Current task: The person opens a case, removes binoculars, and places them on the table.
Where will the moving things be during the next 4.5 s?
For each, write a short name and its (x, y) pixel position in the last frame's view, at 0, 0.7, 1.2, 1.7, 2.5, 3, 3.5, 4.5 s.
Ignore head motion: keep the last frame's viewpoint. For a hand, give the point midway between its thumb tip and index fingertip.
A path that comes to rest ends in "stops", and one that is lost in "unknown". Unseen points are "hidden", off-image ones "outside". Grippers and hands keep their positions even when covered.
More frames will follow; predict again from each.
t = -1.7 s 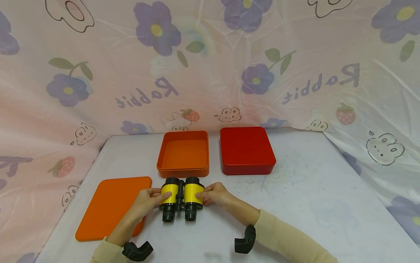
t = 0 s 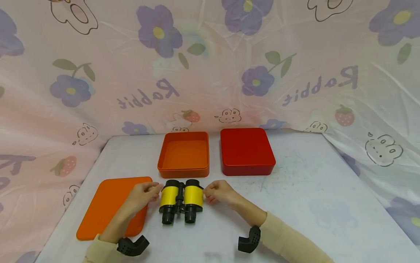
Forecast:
left hand: (162, 186) (172, 175) (187, 168) (206, 165) (222, 157) (223, 154) (226, 151) (226, 148)
right hand: (206, 194) (215, 179) (223, 173) (237, 161) (263, 149) (277, 146) (279, 145) (272, 147)

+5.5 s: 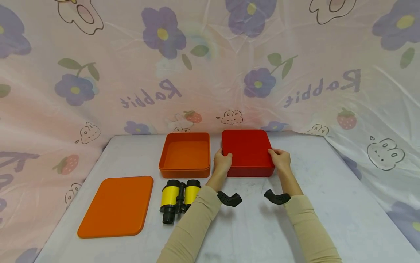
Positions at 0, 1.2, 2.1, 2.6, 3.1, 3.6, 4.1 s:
red square lid: (247, 148) (248, 147) (249, 144) (253, 143) (256, 143) (259, 145) (263, 147)
left hand: (228, 150) (227, 150) (229, 146) (230, 145) (232, 145) (235, 147) (238, 148)
right hand: (273, 149) (274, 148) (277, 143) (281, 144) (284, 143) (288, 145) (291, 148)

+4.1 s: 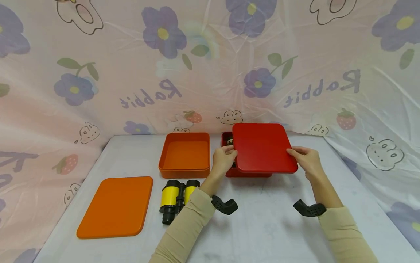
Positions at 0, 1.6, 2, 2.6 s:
red square lid: (263, 148) (283, 157) (288, 161) (296, 168)
left hand: (238, 149) (257, 160) (262, 166) (269, 172)
right hand: (291, 148) (310, 160) (317, 164) (326, 170)

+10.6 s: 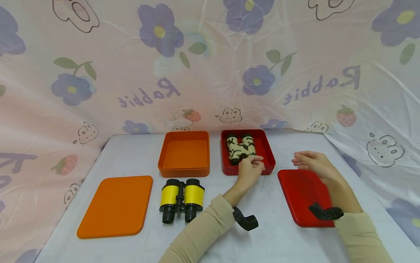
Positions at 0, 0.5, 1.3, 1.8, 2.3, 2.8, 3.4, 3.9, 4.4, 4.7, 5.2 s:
left hand: (266, 162) (257, 155) (247, 150) (239, 146) (235, 145) (233, 141) (231, 142) (233, 143) (236, 144) stops
right hand: (298, 155) (285, 151) (274, 148) (266, 147) (260, 147) (258, 145) stops

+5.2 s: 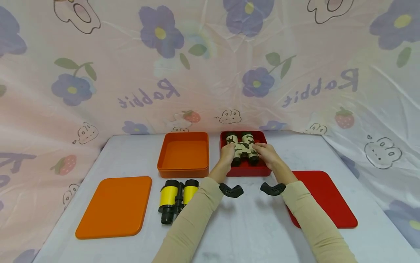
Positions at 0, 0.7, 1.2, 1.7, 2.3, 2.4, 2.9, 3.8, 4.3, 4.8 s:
camouflage binoculars: (242, 148) (244, 146) (244, 145) (245, 143) (246, 146) (246, 147) (250, 148) (252, 150) (251, 153) (252, 157)
left hand: (238, 146) (235, 143) (235, 143) (234, 143) (235, 144) (236, 145) (239, 145) (241, 148) (241, 151) (241, 155)
right hand: (256, 145) (259, 144) (259, 143) (260, 142) (261, 145) (262, 145) (265, 146) (269, 148) (269, 151) (271, 155)

